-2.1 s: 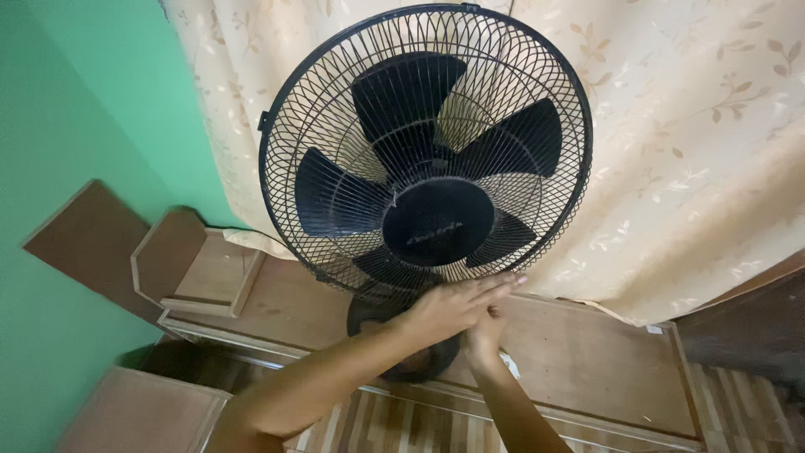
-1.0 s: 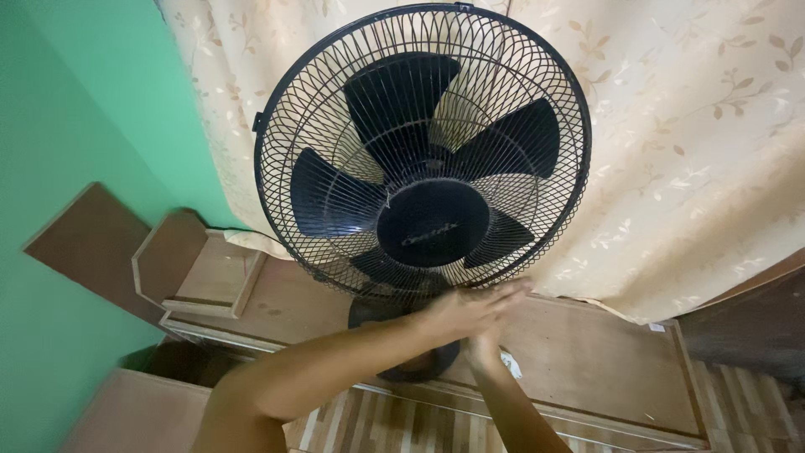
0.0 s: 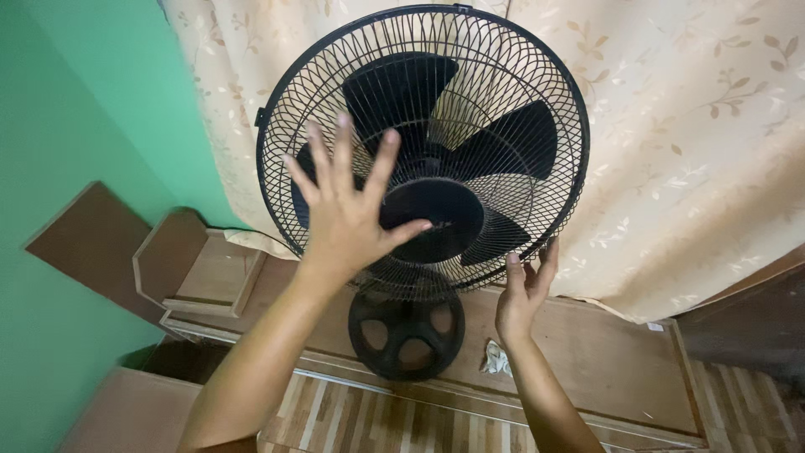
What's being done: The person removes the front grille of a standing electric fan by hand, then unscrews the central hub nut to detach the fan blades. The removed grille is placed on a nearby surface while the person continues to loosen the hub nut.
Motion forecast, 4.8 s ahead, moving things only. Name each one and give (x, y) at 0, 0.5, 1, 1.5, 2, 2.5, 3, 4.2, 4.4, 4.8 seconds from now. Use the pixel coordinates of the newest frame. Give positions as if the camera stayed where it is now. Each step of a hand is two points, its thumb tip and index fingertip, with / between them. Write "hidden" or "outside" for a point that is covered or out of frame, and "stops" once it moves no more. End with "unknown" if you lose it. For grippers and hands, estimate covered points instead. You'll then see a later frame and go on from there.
left hand: (433, 226)/(390, 136) (407, 205)/(332, 91) (403, 203)/(329, 87) (402, 205)/(322, 93) (400, 204)/(324, 95) (396, 205)/(321, 96) (406, 206)/(326, 104) (400, 213)/(312, 136) (399, 217)/(309, 140) (395, 223)/(301, 152)
right hand: (514, 256)/(556, 236) (514, 258)/(554, 236) (515, 257)/(558, 236) (509, 254)/(555, 233) (510, 253)/(557, 232) (507, 256)/(557, 235) (514, 251)/(561, 228) (525, 228)/(570, 199) stops

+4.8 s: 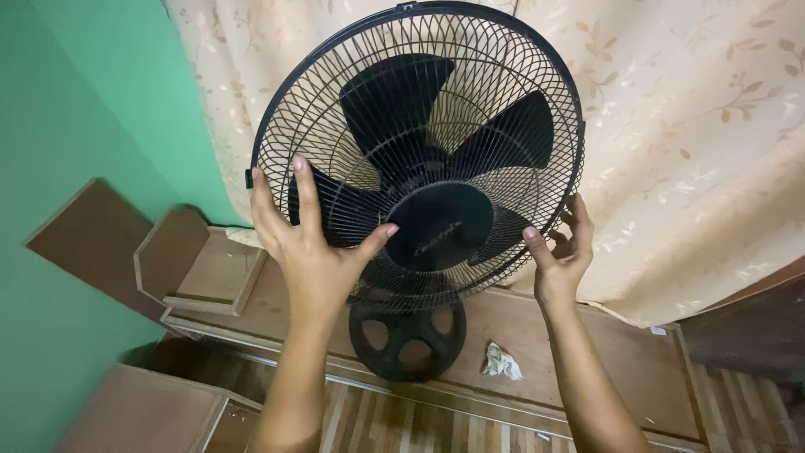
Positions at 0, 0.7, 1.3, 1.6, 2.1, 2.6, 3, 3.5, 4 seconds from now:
right hand: (526, 229)/(576, 195) (532, 221)/(576, 191) (592, 125)/(581, 123) (588, 119)/(579, 120) (588, 121)/(579, 115) (587, 114)/(578, 112) (589, 113)/(581, 113) (579, 178)/(611, 148) (510, 251)/(582, 212)

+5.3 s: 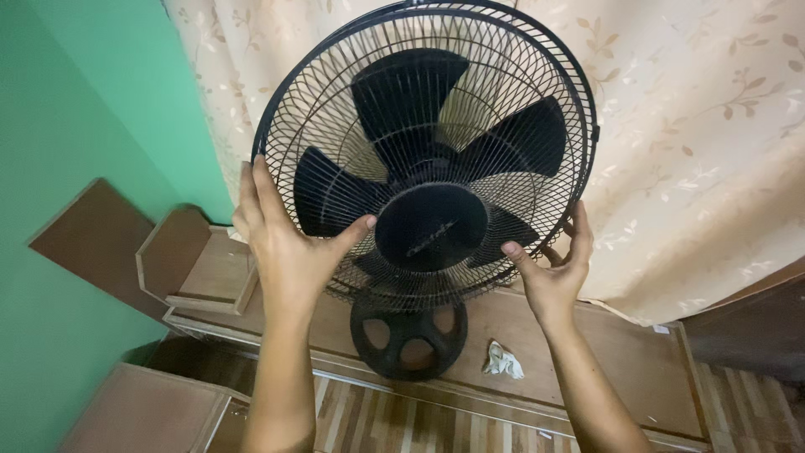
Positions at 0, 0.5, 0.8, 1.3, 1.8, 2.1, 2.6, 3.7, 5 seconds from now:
black wire front fan grille: (424, 170) (420, 173) (422, 174) (419, 176) (416, 172) (423, 170) (429, 169) (511, 172) (661, 219)
left hand: (368, 222)/(255, 160) (367, 230)/(253, 169) (370, 229)/(253, 167) (365, 234)/(250, 173) (361, 237)/(241, 182) (364, 237)/(248, 181) (361, 235)/(252, 181) (448, 233)/(361, 170) (563, 259)/(494, 181)
right hand: (505, 245)/(578, 203) (503, 247)/(577, 205) (503, 250)/(577, 206) (502, 251)/(577, 207) (500, 249)/(582, 200) (511, 245)/(590, 199) (520, 243)/(600, 194) (613, 263)/(709, 226) (733, 319)/outside

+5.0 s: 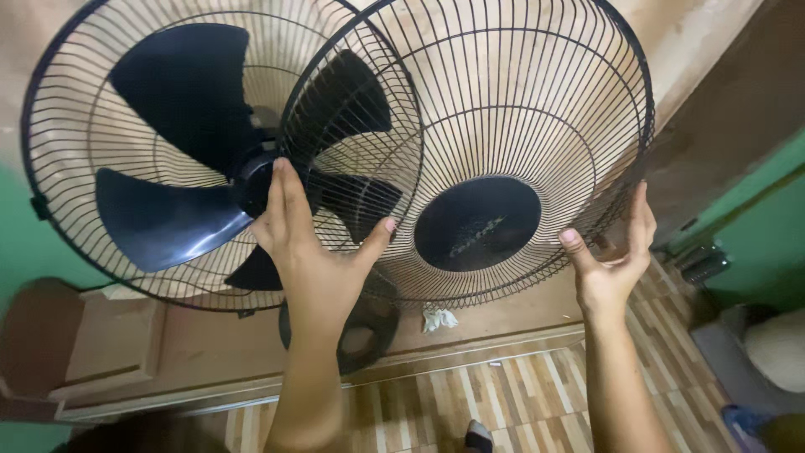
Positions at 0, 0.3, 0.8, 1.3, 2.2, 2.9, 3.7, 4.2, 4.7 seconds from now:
black wire front fan grille: (469, 157) (510, 162) (578, 184) (596, 198) (598, 226) (591, 256) (576, 272) (562, 284) (551, 289)
left hand: (391, 223)/(285, 163) (422, 222)/(329, 156) (483, 227)/(405, 154) (502, 231)/(440, 161) (512, 241)/(462, 180) (514, 263)/(472, 206) (514, 269)/(475, 221) (510, 276)/(474, 234) (504, 275)/(474, 238)
right hand: (557, 230)/(639, 186) (596, 246)/(679, 207) (651, 276)/(757, 249) (662, 291)/(767, 271) (649, 307)/(745, 294) (635, 325)/(717, 318) (619, 326)/(688, 323) (603, 330)/(658, 325) (591, 323)/(641, 317)

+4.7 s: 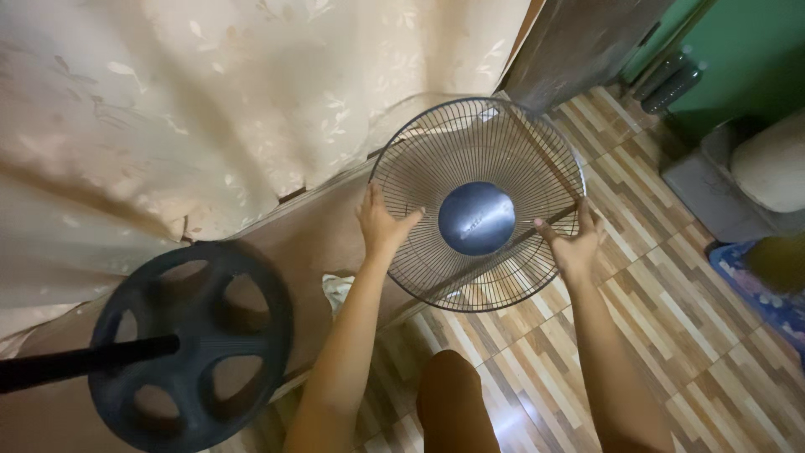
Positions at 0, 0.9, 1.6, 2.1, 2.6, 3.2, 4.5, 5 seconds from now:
black wire front fan grille: (477, 208) (469, 231) (460, 230) (463, 230) (442, 226) stops
left hand: (421, 210)/(371, 179) (421, 216)/(377, 191) (430, 220)/(404, 195) (431, 225)/(406, 196) (436, 209)/(416, 180) (440, 207)/(424, 169) (363, 198)/(330, 140) (313, 201)/(275, 143)
right hand: (534, 226)/(585, 197) (519, 230)/(554, 216) (495, 231)/(532, 206) (496, 231)/(532, 208) (483, 219)/(514, 191) (469, 209)/(492, 176) (371, 196)/(388, 140) (326, 203)/(325, 136)

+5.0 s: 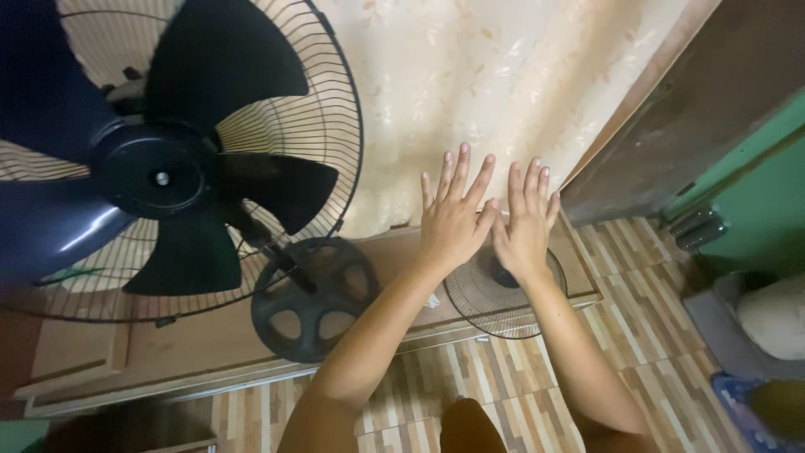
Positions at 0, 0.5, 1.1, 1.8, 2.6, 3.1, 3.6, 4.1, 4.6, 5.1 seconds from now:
black plastic fan blade assembly: (159, 174) (159, 174) (159, 174) (159, 174) (128, 165) stops
left hand: (496, 202)/(491, 157) (449, 199)/(443, 150) (356, 195)/(335, 149) (217, 202)/(167, 155) (198, 208)/(114, 154) (188, 202)/(120, 146) (171, 201)/(119, 139) (199, 203)/(114, 142) (184, 200)/(118, 137) (152, 204)/(121, 133)
right hand: (494, 208)/(517, 164) (446, 200)/(464, 156) (362, 199)/(373, 149) (236, 202)/(240, 147) (208, 198)/(208, 140) (223, 204)/(216, 143) (220, 208)/(217, 148) (212, 207)/(180, 129) (211, 200)/(170, 125) (202, 209)/(181, 131)

